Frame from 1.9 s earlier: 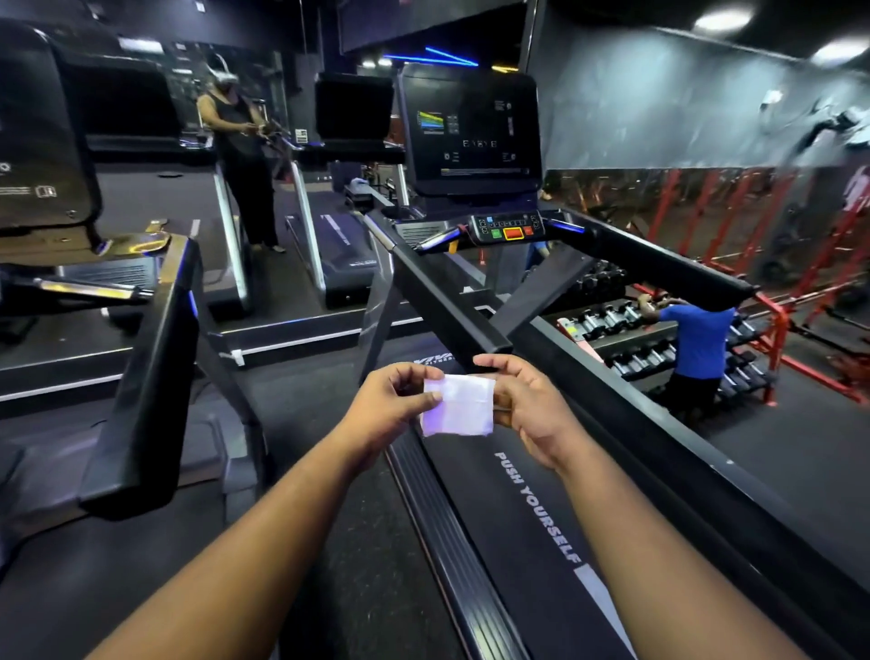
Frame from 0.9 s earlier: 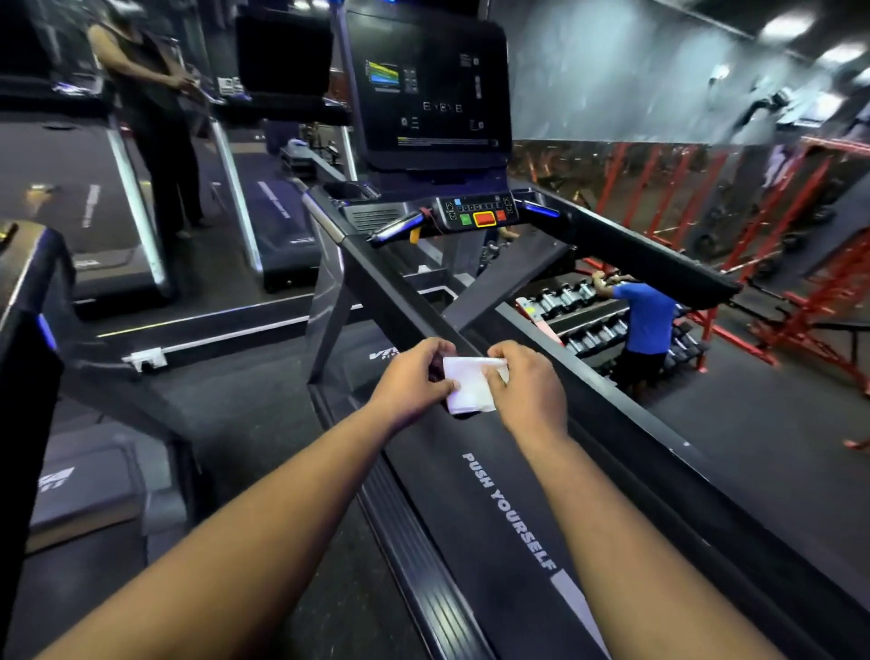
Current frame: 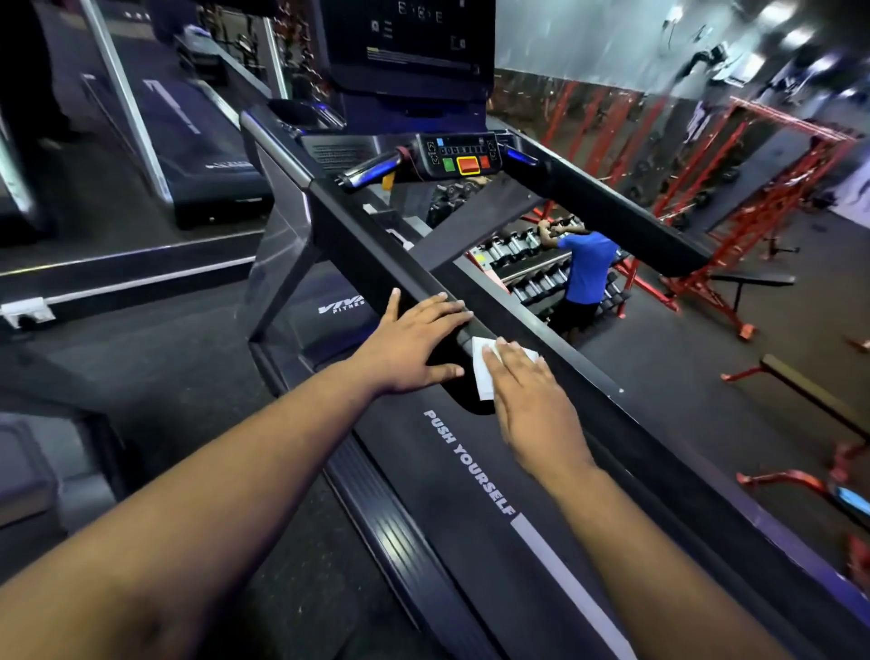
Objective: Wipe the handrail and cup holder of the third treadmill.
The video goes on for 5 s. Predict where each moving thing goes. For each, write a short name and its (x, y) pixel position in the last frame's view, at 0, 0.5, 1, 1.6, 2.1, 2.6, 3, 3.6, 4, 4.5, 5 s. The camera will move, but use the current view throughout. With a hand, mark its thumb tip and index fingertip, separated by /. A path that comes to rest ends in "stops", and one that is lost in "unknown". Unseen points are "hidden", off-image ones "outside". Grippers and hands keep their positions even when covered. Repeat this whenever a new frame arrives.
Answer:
white folded wipe: (498, 366) (508, 379) (494, 382) (478, 349) (478, 346) (478, 343) (442, 340) (455, 322) (422, 287) (402, 265) (375, 240)
left hand: (461, 368)/(468, 307) (430, 372)/(462, 300) (386, 358)/(426, 285) (378, 342)/(427, 282) (382, 345)/(428, 281) (377, 345)/(422, 277) (377, 347)/(420, 280) (376, 315)/(411, 258) (371, 296)/(404, 245) (348, 269)/(378, 221) (330, 250)/(364, 211)
right hand: (500, 389)/(490, 348) (480, 440)/(498, 363) (470, 444)/(475, 373) (448, 410)/(475, 332) (471, 367)/(478, 328) (459, 400)/(461, 330) (428, 402)/(421, 343) (442, 371)/(437, 309) (399, 331)/(412, 270) (374, 309)/(401, 242) (342, 287)/(363, 220)

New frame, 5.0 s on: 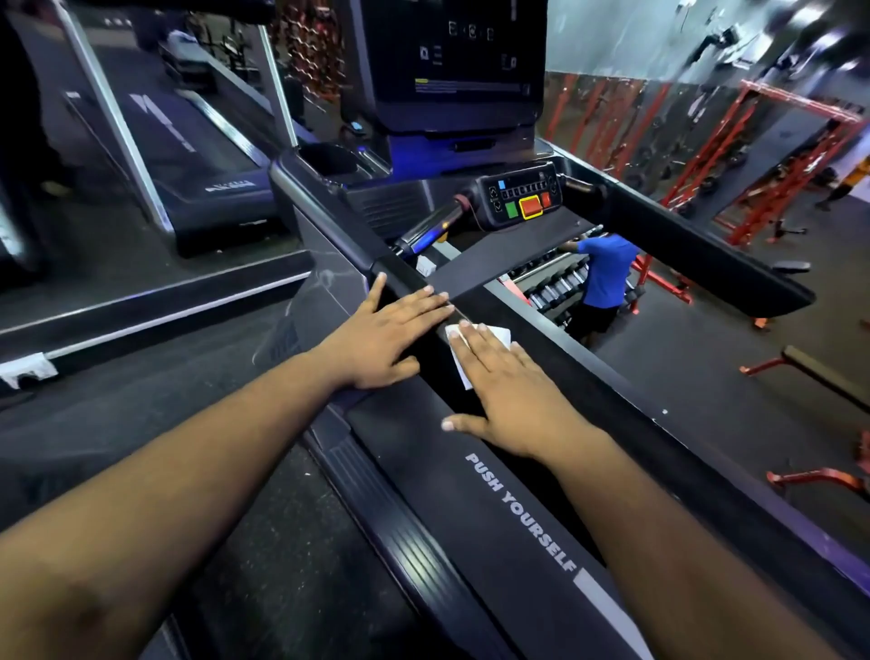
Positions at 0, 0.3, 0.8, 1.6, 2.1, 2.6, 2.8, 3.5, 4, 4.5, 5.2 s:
white folded wipe: (476, 352) (512, 383) (526, 391) (557, 437) (545, 474) (546, 447) (485, 377) (482, 348) (440, 315) (414, 307) (396, 299)
left hand: (412, 360)/(447, 303) (452, 371)/(496, 327) (470, 377)/(525, 350) (429, 368)/(507, 351) (423, 353)/(504, 353) (429, 363)/(503, 350) (425, 360)/(495, 343) (378, 312)/(440, 272) (361, 304)/(428, 246) stops
right hand: (439, 418)/(456, 324) (478, 427)/(514, 349) (475, 406)/(528, 373) (474, 397)/(574, 435) (499, 405)/(567, 498) (501, 385)/(567, 472) (429, 348)/(506, 377) (413, 313)/(506, 349) (372, 290)/(462, 318) (354, 287)/(429, 309) (334, 284)/(409, 298)

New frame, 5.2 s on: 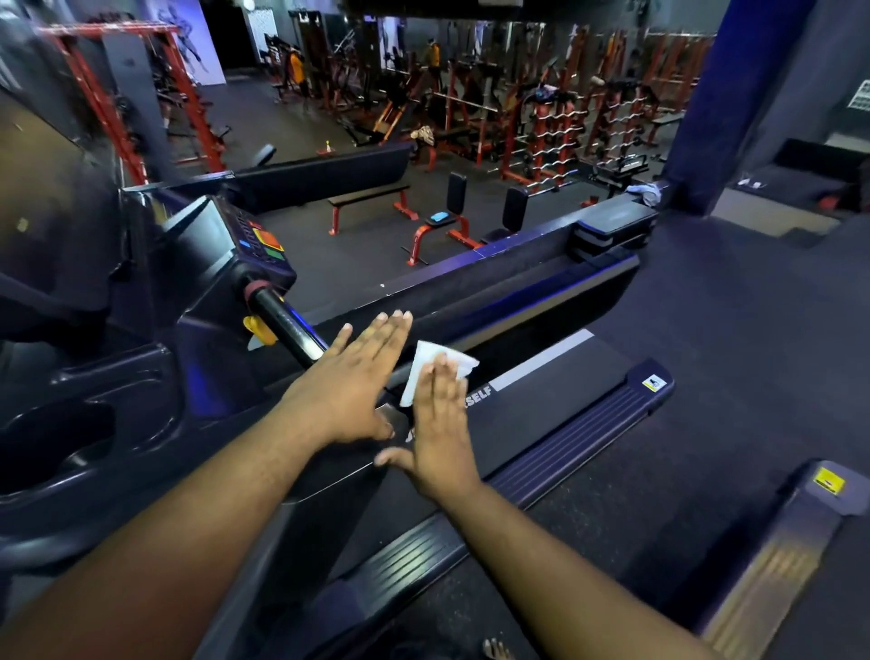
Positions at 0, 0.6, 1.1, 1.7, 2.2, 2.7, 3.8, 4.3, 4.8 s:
white folded wipe: (435, 370) (482, 333) (476, 333) (446, 376) (507, 351) (549, 319) (610, 277) (595, 305) (538, 328)
left hand: (394, 422)/(402, 310) (398, 426)/(400, 306) (399, 425)/(396, 304) (401, 417)/(409, 315) (462, 395)/(477, 298) (473, 373)/(492, 294) (471, 374)/(491, 298) (470, 374)/(488, 299) (426, 396)/(439, 316)
right hand: (373, 449)/(429, 360) (430, 397)/(464, 324) (415, 403)/(457, 319) (372, 443)/(440, 372) (462, 366)/(510, 342) (513, 326)/(547, 312) (565, 276)/(615, 272) (565, 290)/(600, 302) (505, 324)/(548, 323)

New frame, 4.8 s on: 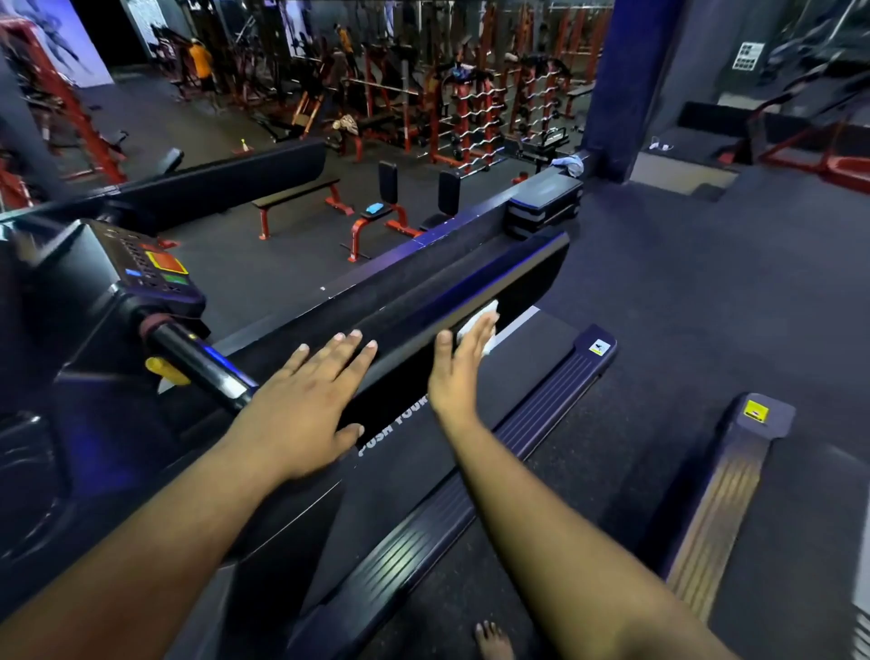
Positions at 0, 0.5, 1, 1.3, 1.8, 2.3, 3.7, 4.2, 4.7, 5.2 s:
white folded wipe: (478, 324) (349, 430) (276, 503) (303, 480) (256, 503) (290, 459) (85, 550) outside outside outside
left hand: (368, 419)/(369, 330) (285, 511)/(277, 392) (189, 566)/(138, 461) (149, 586)/(98, 482) (72, 636)/(43, 514) (88, 637)/(40, 508) outside outside outside outside
right hand: (443, 325)/(489, 316) (304, 490)/(342, 419) (240, 590)/(233, 512) (249, 576)/(278, 482) (180, 594)/(243, 494) (215, 548)/(292, 444) outside/(69, 548) outside outside outside/(4, 489)

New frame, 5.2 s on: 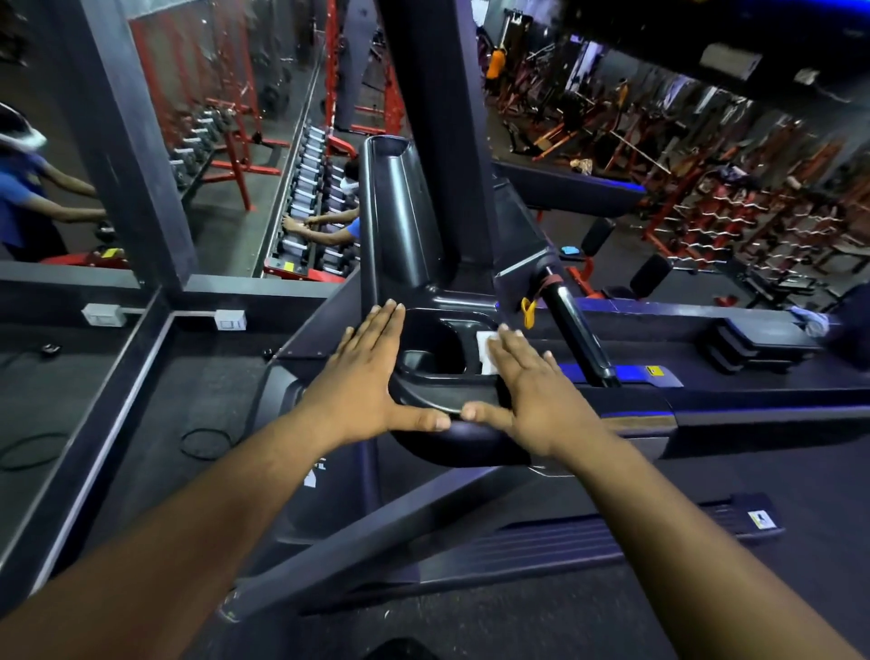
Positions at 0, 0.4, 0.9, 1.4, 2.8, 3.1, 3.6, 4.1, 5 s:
white folded wipe: (492, 351) (504, 347) (468, 396) (433, 389) (488, 338) (494, 370) (394, 340) (462, 325) (477, 405)
left hand: (448, 424)/(400, 300) (450, 423)/(395, 299) (437, 443)/(394, 301) (431, 444)/(394, 304) (436, 436)/(393, 306) (438, 436)/(394, 305) (409, 449)/(349, 336) (432, 435)/(381, 306) (461, 444)/(433, 318)
right hand: (465, 410)/(488, 338) (473, 389)/(497, 328) (448, 504)/(443, 375) (403, 503)/(403, 370) (456, 383)/(460, 323) (452, 456)/(467, 354) (346, 419)/(362, 321) (434, 364)/(449, 301) (427, 510)/(468, 387)

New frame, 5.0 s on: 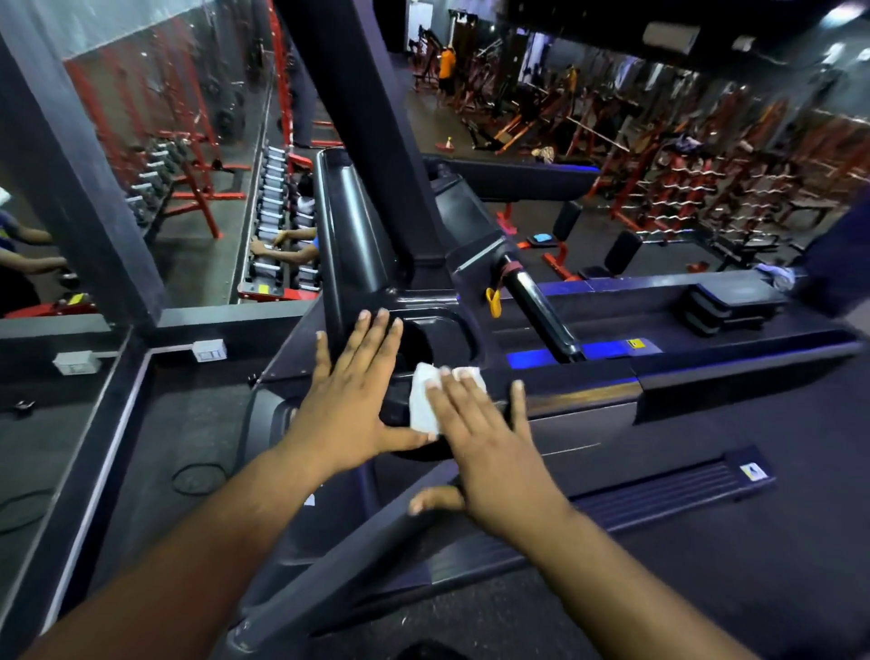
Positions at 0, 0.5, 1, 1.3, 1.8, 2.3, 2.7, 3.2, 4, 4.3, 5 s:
white folded wipe: (443, 396) (484, 393) (592, 379) (648, 368) (680, 379) (698, 358) (669, 405) (728, 362) (840, 343) (830, 345) (836, 384)
left hand: (432, 435)/(392, 317) (475, 431)/(452, 336) (548, 425)/(539, 325) (580, 416)/(565, 325) (598, 420)/(586, 347) (605, 424)/(620, 347) (615, 427)/(639, 348) (693, 408)/(712, 335) (751, 401)/(767, 332) (777, 398)/(795, 331) (858, 383)/(851, 323)
right hand: (405, 503)/(434, 380) (450, 491)/(475, 382) (548, 451)/(581, 368) (615, 424)/(633, 360) (629, 426)/(679, 367) (661, 385)/(693, 344) (622, 427)/(673, 402) (691, 399)/(719, 347) (817, 342)/(836, 333) (800, 351)/(835, 334) (834, 382)/(832, 395)

